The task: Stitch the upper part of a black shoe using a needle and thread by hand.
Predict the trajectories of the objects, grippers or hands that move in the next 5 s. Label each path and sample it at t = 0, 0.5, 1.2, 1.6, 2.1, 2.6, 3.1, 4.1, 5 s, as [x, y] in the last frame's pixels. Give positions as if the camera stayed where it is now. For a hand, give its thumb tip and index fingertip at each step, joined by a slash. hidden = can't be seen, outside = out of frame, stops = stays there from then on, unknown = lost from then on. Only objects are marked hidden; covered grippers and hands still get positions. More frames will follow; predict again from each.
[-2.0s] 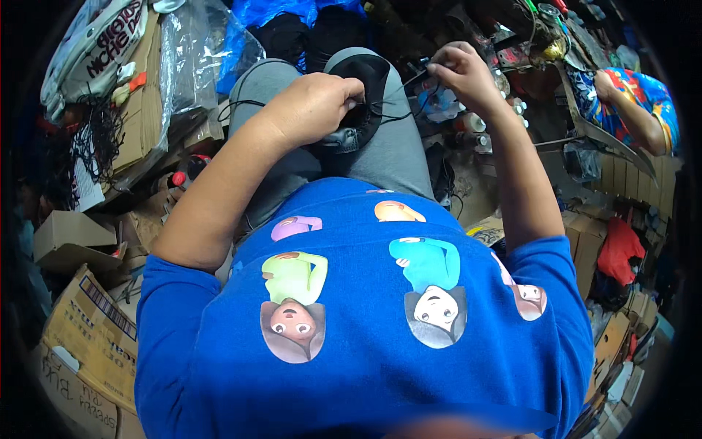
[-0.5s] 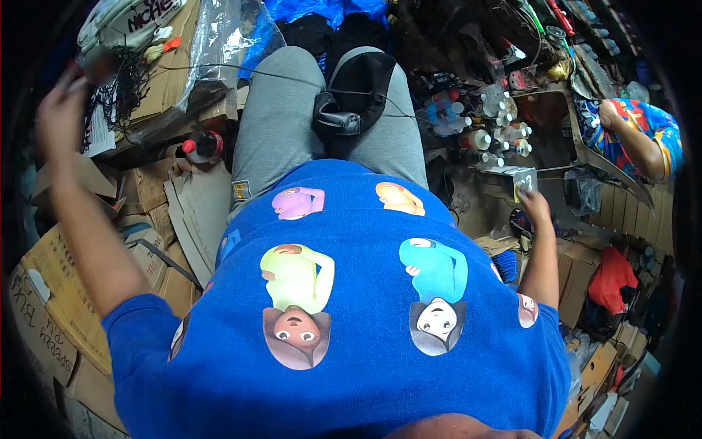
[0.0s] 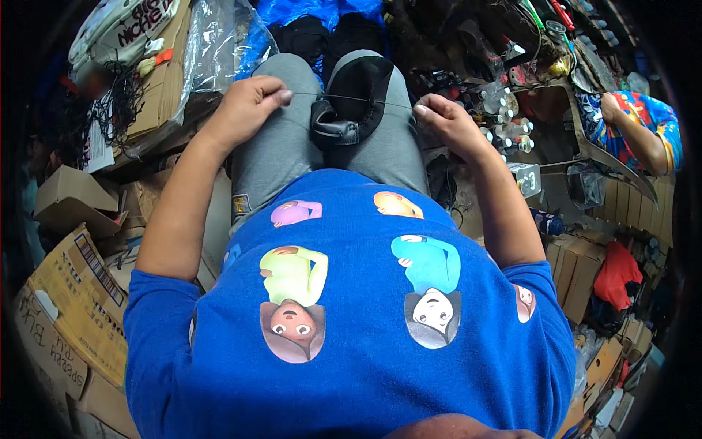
black thread: [391, 104] [417, 132] hidden hidden [404, 117] [401, 110] [272, 82] [405, 117] [400, 114]
left hand: [285, 95]/[283, 87] [367, 96]/[371, 79] [359, 107]/[377, 99] [363, 89]/[379, 68] [277, 50]/[276, 68] [254, 23]/[262, 46] [384, 97]/[386, 73] [370, 90]/[389, 84] [377, 89]/[389, 85]
right hand: [417, 108]/[415, 110] [405, 101]/[398, 94] [398, 122]/[389, 116] [380, 106]/[382, 101] [429, 67]/[422, 76] [455, 122]/[444, 120] [397, 120]/[409, 116] [414, 112]/[398, 99] [408, 106]/[391, 97]

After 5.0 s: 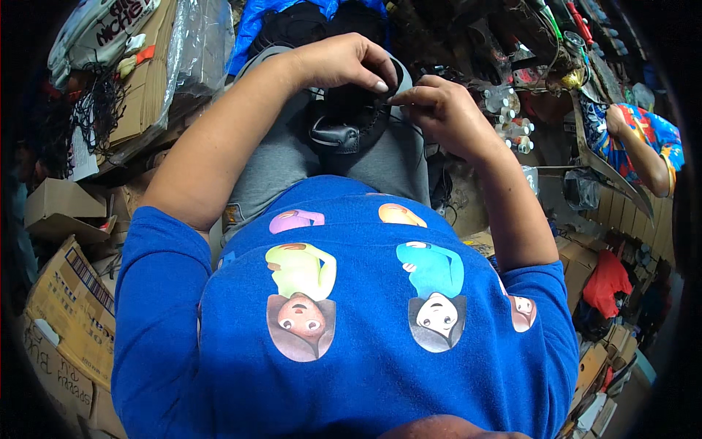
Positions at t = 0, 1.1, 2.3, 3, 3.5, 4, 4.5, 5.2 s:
black shoe upper: [353, 112] [360, 110] [361, 111] [362, 110] [363, 107] [366, 111] [363, 110] [365, 89]
black thread: [404, 122] [245, 86] [261, 84] [261, 84] [402, 121] [407, 124] [275, 78] [266, 90]
steel sewing needle: hidden [353, 96] [364, 104] [390, 106] [403, 104] [409, 102] hidden hidden
steel sewing needle: [385, 102] [372, 100] [382, 104] [366, 101] [361, 102] hidden hidden hidden
left hand: [380, 93]/[394, 89] [333, 102]/[343, 91] [347, 111]/[361, 101] [360, 111]/[363, 101] [344, 102]/[344, 93] [363, 105]/[365, 102] [355, 102]/[359, 98] [320, 135]/[323, 130]
right hand: [413, 114]/[395, 102] [407, 134]/[389, 109] [419, 113]/[392, 104] [392, 114]/[388, 98] [409, 117]/[410, 109] [421, 149]/[421, 139] [412, 107]/[410, 102] [420, 111]/[405, 107]

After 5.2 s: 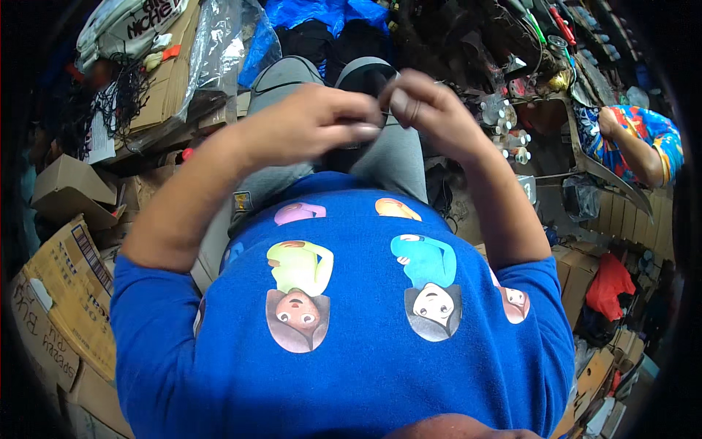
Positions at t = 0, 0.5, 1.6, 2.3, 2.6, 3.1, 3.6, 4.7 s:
black shoe upper: [364, 86] [364, 86] [359, 114] [355, 120] [355, 112] [354, 110] [354, 110] [365, 122]
black thread: [281, 86] [392, 110] [425, 164] [419, 149] [417, 143] [389, 105] [395, 114] [389, 130]
left hand: [326, 124]/[328, 120] [106, 80]/[105, 61] [368, 109]/[378, 101] [364, 110]/[383, 101] [366, 90]/[378, 64] [300, 28]/[307, 49] [266, 28]/[275, 46] [393, 103]/[393, 85]
right hand: [414, 108]/[400, 105] [526, 189]/[526, 176] [398, 125]/[392, 113] [402, 121]/[396, 120] [389, 110]/[390, 105] [457, 76]/[441, 82] [464, 124]/[460, 108] [402, 126]/[412, 133]

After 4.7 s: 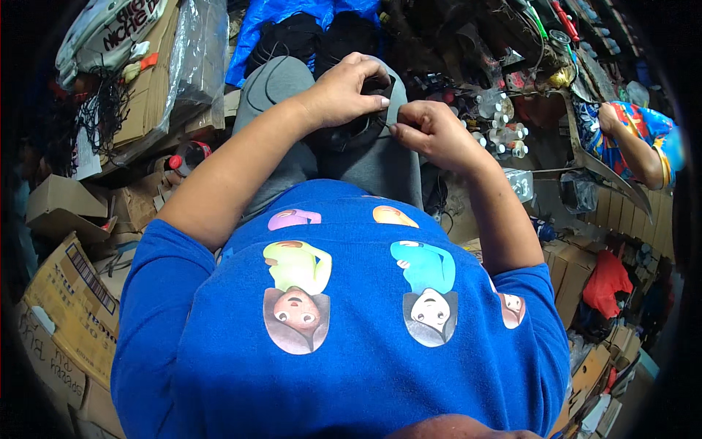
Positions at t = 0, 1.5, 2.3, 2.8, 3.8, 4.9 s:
black shoe upper: [353, 125] [351, 114] [349, 112] [357, 112] stops
black thread: [378, 134] [393, 128] [330, 95] [247, 95] [251, 92] [395, 125]
steel sewing needle: hidden hidden hidden [342, 104] [356, 107] [390, 107]
steel sewing needle: hidden [387, 109] [365, 108] [365, 104] [366, 102] [355, 106]
left hand: [382, 104]/[382, 84] [369, 100]/[387, 92] [293, 71]/[289, 66] [321, 102]/[330, 95] [342, 109]/[352, 102] [340, 107]/[339, 101]
right hand: [392, 130]/[403, 136] [405, 117]/[391, 109] [397, 133]/[382, 113] [400, 136]/[381, 111] [399, 122]/[382, 109] [398, 113]/[403, 111]

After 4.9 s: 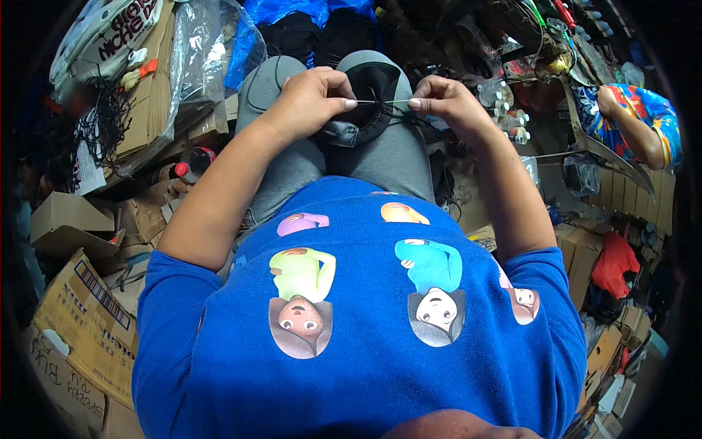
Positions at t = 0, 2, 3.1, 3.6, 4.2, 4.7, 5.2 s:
black shoe upper: [363, 108] [349, 98] [356, 112] [363, 110] [351, 112] [370, 110] [373, 107]
black thread: [406, 119] [390, 97] hidden [422, 128] [365, 96] [408, 115] [408, 115]
right hand: [408, 107]/[412, 104] [533, 178]/[529, 168] [413, 119]/[399, 113] [397, 109]/[394, 100] [467, 78]/[462, 111] [427, 101]/[421, 67] [384, 95]/[394, 87]

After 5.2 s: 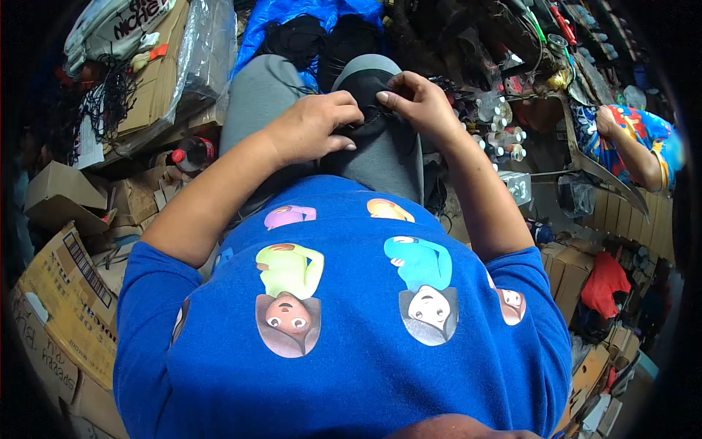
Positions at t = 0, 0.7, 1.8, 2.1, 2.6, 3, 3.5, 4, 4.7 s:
black shoe upper: [369, 108] [350, 107] [348, 106] [348, 108] [354, 105] [356, 110] [357, 108] [358, 107] [363, 106]
black thread: [412, 143] [396, 122] [394, 126] [385, 120] [294, 67] [384, 131] [386, 130] [386, 129] [293, 68]
steel sewing needle: hidden hidden hidden hidden [344, 110] [364, 106] [363, 106] [364, 106] [384, 106]
steel sewing needle: hidden hidden [393, 104] [369, 103] [362, 101] [356, 100] [356, 99] [358, 99] [361, 102]
left hand: [347, 143]/[355, 123] [385, 96]/[380, 83] [371, 97]/[390, 93] [365, 90]/[386, 80] [323, 111]/[338, 101] [331, 109]/[350, 99] [332, 107]/[352, 98] [335, 109]/[355, 100] [355, 110]/[361, 99]
right hand: [380, 97]/[392, 91] [419, 124]/[435, 140] [409, 111]/[395, 103] [392, 116]/[385, 105] [392, 133]/[376, 112] [406, 119]/[385, 105] [412, 112]/[386, 104] [414, 113]/[388, 104] [387, 114]/[381, 101]

